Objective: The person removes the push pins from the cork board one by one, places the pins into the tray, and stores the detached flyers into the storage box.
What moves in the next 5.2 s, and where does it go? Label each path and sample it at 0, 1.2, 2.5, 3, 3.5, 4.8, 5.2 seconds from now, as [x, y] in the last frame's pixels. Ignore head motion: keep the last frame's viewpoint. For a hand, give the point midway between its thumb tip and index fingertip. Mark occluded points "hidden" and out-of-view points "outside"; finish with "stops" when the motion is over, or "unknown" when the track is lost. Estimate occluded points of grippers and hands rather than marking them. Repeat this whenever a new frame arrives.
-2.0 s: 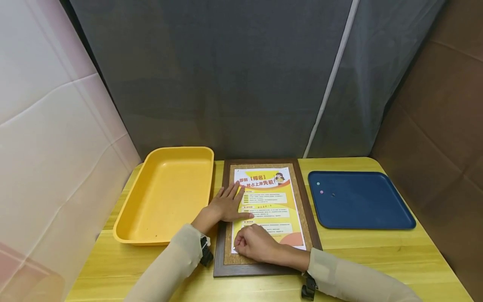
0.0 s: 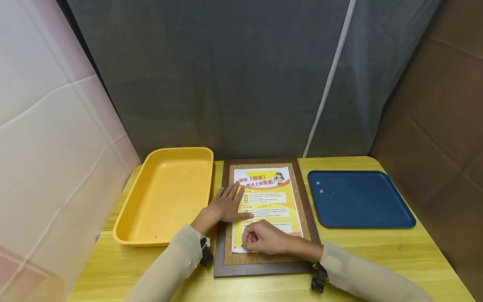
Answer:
small dark push pin: [244, 246] [273, 226] [307, 201] [320, 200] [324, 200] hidden hidden
right hand: [235, 244] [265, 225] [297, 201] [309, 200] [313, 200] [305, 192] [296, 188]

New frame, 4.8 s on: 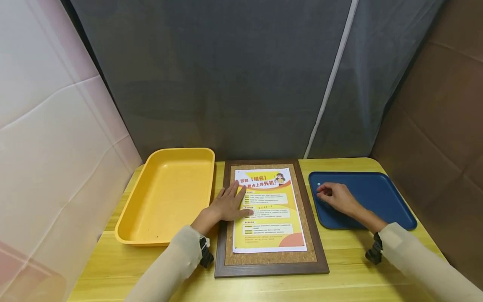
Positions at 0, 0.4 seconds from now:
right hand: [306, 193] [297, 189]

